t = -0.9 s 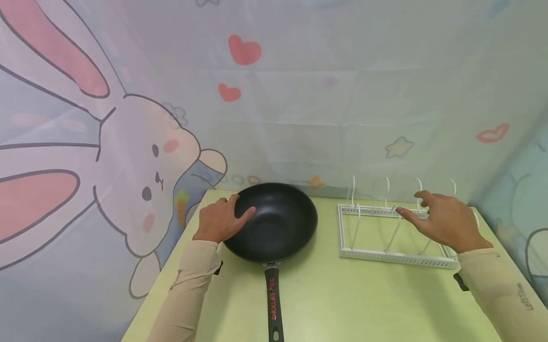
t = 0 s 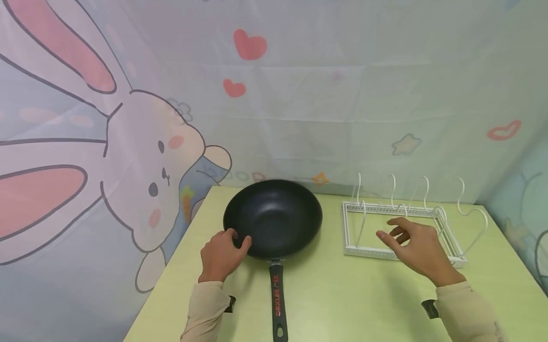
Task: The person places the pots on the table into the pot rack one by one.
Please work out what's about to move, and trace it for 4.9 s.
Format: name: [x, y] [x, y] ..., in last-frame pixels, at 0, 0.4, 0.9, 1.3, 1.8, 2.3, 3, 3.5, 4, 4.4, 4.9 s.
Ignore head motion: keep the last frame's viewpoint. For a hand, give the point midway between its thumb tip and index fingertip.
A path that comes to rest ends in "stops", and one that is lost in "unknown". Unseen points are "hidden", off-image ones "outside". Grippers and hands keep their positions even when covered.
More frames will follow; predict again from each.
black wok with handle: [273, 220] [273, 220] [273, 220] [273, 220] [273, 219] [275, 219] [275, 194] [278, 188] [282, 174] [293, 157] [337, 132]
left hand: [244, 235] [258, 251] [272, 262] [278, 262] [283, 264] [285, 260] [290, 246] [296, 242] [312, 237] [330, 234] [359, 229]
right hand: [372, 226] [343, 247] [306, 280] [282, 299] [275, 298] [279, 293] [286, 280] [295, 278] [316, 281] [328, 278] [350, 261]

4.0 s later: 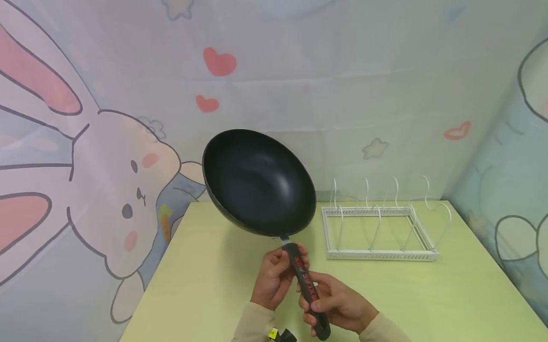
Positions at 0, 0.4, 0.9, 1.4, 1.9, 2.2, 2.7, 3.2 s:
black wok with handle: [259, 184] [269, 167] [310, 141] [382, 150] [379, 176] [373, 187] [367, 199] [367, 199]
left hand: [292, 244] [311, 240] [337, 232] [382, 242] [387, 250] [384, 257] [380, 264] [378, 264]
right hand: [300, 287] [312, 283] [332, 264] [370, 272] [380, 286] [378, 289] [381, 299] [376, 300]

